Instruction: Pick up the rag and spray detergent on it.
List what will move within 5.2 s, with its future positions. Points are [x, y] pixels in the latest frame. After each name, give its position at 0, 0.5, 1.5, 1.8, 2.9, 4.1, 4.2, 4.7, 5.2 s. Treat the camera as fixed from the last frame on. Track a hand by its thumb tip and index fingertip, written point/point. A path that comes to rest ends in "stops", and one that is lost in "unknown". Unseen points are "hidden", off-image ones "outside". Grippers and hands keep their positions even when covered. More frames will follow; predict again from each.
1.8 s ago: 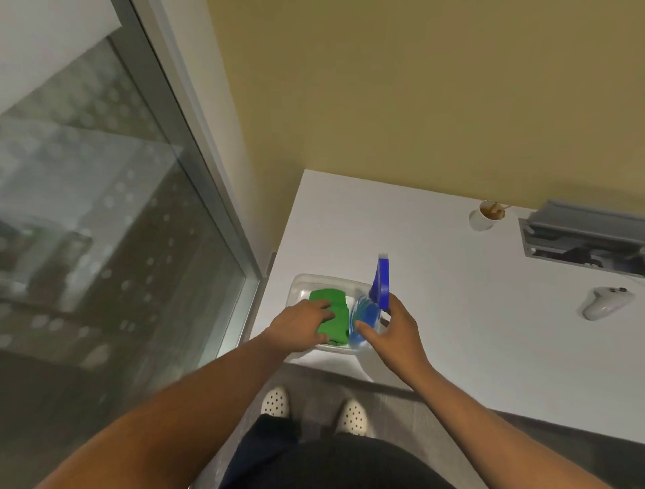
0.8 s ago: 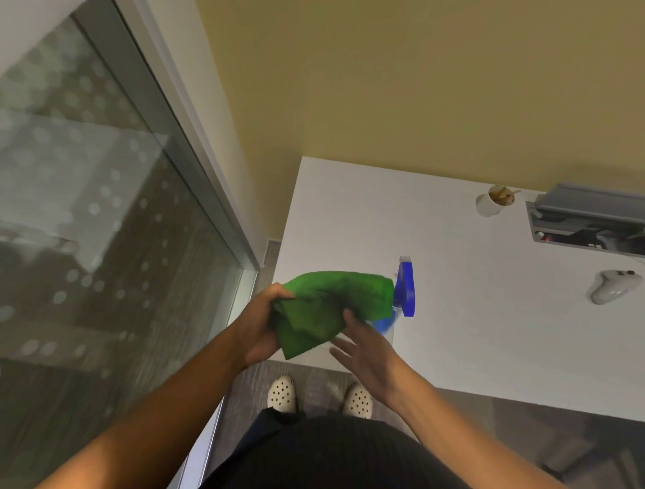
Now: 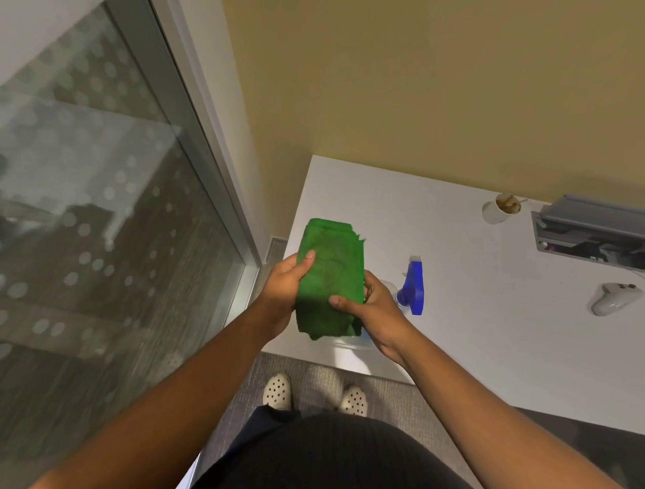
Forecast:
green rag: [331, 278] [335, 287] [328, 264] [336, 259] [341, 259] [338, 270] [339, 272] [319, 283] [313, 292]
blue detergent spray bottle: [407, 292] [407, 292] [403, 284] [374, 337] [379, 362] [396, 362] [395, 362] [409, 304] [395, 302]
left hand: [313, 253]/[326, 255] [316, 260]/[334, 264] [313, 258]/[328, 247] [320, 250]/[347, 249] [321, 252]/[348, 251] [318, 259]/[345, 259] [319, 261]/[344, 262] [296, 269]/[320, 267] [291, 279]/[315, 276]
right hand: [331, 296]/[340, 270] [365, 319]/[363, 325] [369, 241]/[381, 232] [333, 286]/[347, 289] [331, 308]/[347, 314] [351, 304]/[365, 308] [352, 302]/[366, 306] [395, 260]/[409, 288] [377, 283]/[391, 297]

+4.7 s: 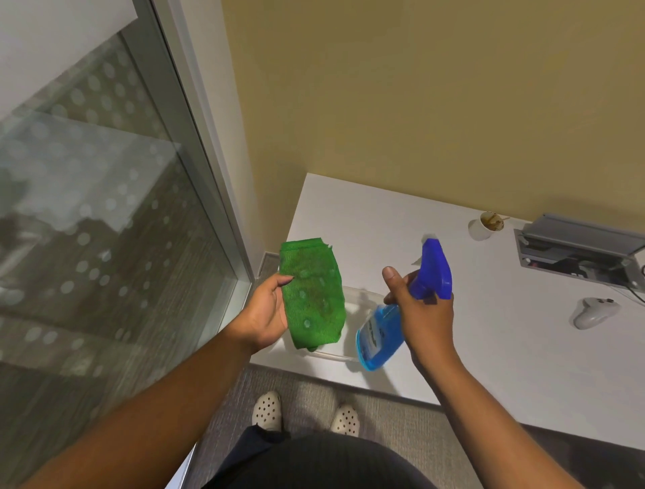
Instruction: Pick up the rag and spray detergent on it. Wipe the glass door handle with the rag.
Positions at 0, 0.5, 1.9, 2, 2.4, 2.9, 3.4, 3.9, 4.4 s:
green rag: [312, 293] [306, 303] [323, 321] [326, 326] [312, 347] [200, 484] outside hidden hidden
blue detergent spray bottle: [399, 313] [386, 313] [391, 313] [391, 313] [391, 313] [391, 313] hidden hidden hidden
left hand: [290, 280]/[313, 278] [285, 290]/[308, 287] [302, 300]/[323, 299] [305, 306]/[328, 306] [293, 352]/[305, 319] outside unknown
right hand: [386, 270]/[399, 297] [369, 294]/[382, 307] [368, 342]/[362, 357] [361, 331]/[341, 335] [326, 327]/[314, 323] outside/[191, 438] outside unknown

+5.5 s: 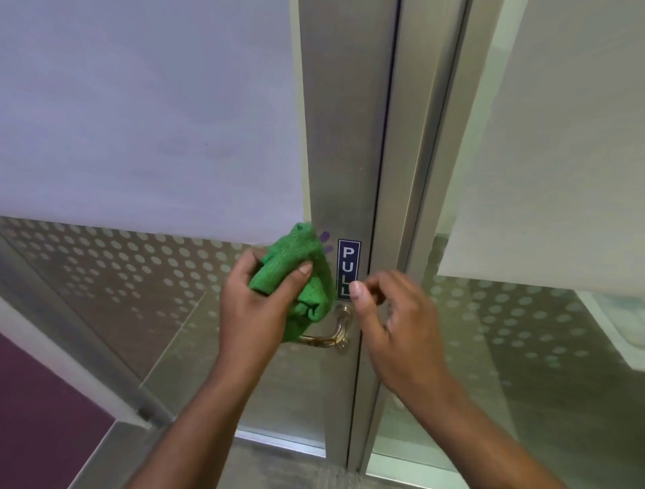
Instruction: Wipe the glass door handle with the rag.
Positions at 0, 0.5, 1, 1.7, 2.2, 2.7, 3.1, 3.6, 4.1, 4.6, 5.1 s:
green rag: [295, 279] [325, 267] [325, 263] [333, 274] [331, 279] [331, 287] [331, 281] [329, 281] [328, 295] [328, 305] [329, 302]
left hand: [305, 268]/[288, 267] [329, 264]/[316, 255] [330, 258]/[317, 255] [335, 260]/[326, 259] [333, 271]/[325, 268] [335, 275]/[324, 269] [337, 276]/[325, 271] [333, 278]/[324, 269] [331, 287]/[323, 279] [331, 302]/[322, 291] [334, 298]/[323, 289]
right hand: [355, 279]/[358, 309] [378, 187]/[382, 188] [376, 187]/[381, 192] [375, 191]/[380, 197] [375, 189]/[380, 195] [374, 193]/[380, 198] [369, 198]/[374, 195] [367, 215]/[358, 171] [369, 212]/[360, 171] stops

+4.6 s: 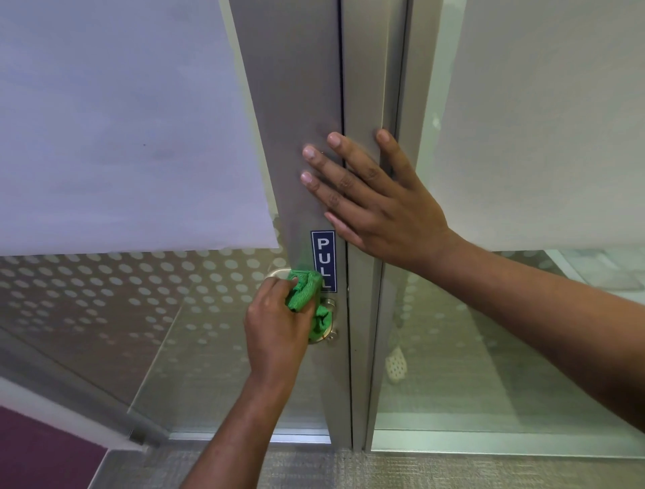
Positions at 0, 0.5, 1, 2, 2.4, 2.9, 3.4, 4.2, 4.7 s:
green rag: [309, 300] [310, 297] [307, 286] [307, 275] [289, 299] [290, 327] [318, 331] [324, 339] [331, 346]
left hand: [311, 297]/[300, 287] [314, 292]/[301, 284] [311, 287]/[296, 275] [310, 279]/[295, 265] [293, 293]/[285, 275] [283, 342]/[285, 316] [317, 344]/[305, 328] [312, 347]/[316, 327] [319, 370]/[325, 338]

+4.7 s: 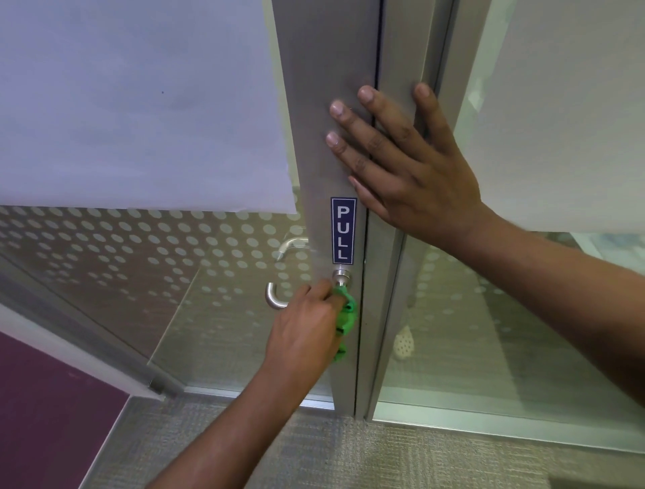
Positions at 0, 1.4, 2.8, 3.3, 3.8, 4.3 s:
green rag: [345, 317] [280, 335] [347, 329] [323, 352] [278, 304] [332, 300]
left hand: [331, 339]/[339, 308] [269, 319]/[272, 309] [332, 324]/[345, 314] [304, 330]/[318, 324] [272, 325]/[275, 287] [339, 322]/[357, 301]
right hand: [363, 155]/[350, 111] [363, 169]/[347, 130] stops

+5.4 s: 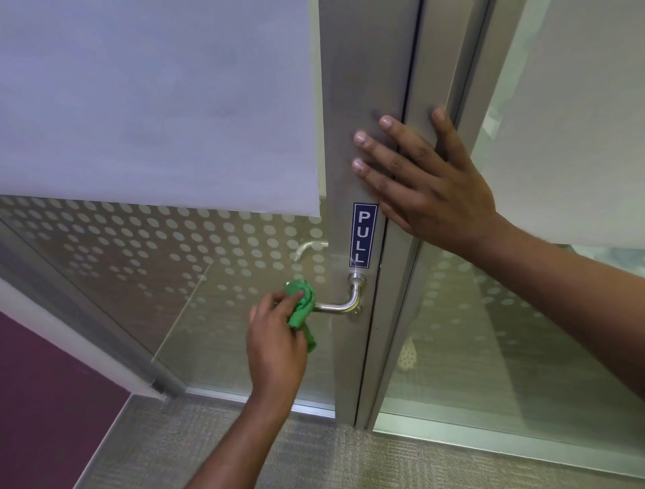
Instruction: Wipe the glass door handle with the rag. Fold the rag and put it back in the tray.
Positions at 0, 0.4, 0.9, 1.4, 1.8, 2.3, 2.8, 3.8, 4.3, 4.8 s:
green rag: [300, 310] [335, 311] [404, 364] [624, 442] outside outside outside outside outside outside
left hand: [300, 327]/[305, 293] [331, 306]/[330, 289] [362, 327]/[396, 318] [583, 412]/[545, 368] outside outside outside outside outside outside
right hand: [382, 178]/[370, 146] [391, 224]/[387, 204] [415, 399]/[423, 351] outside outside outside outside outside outside outside

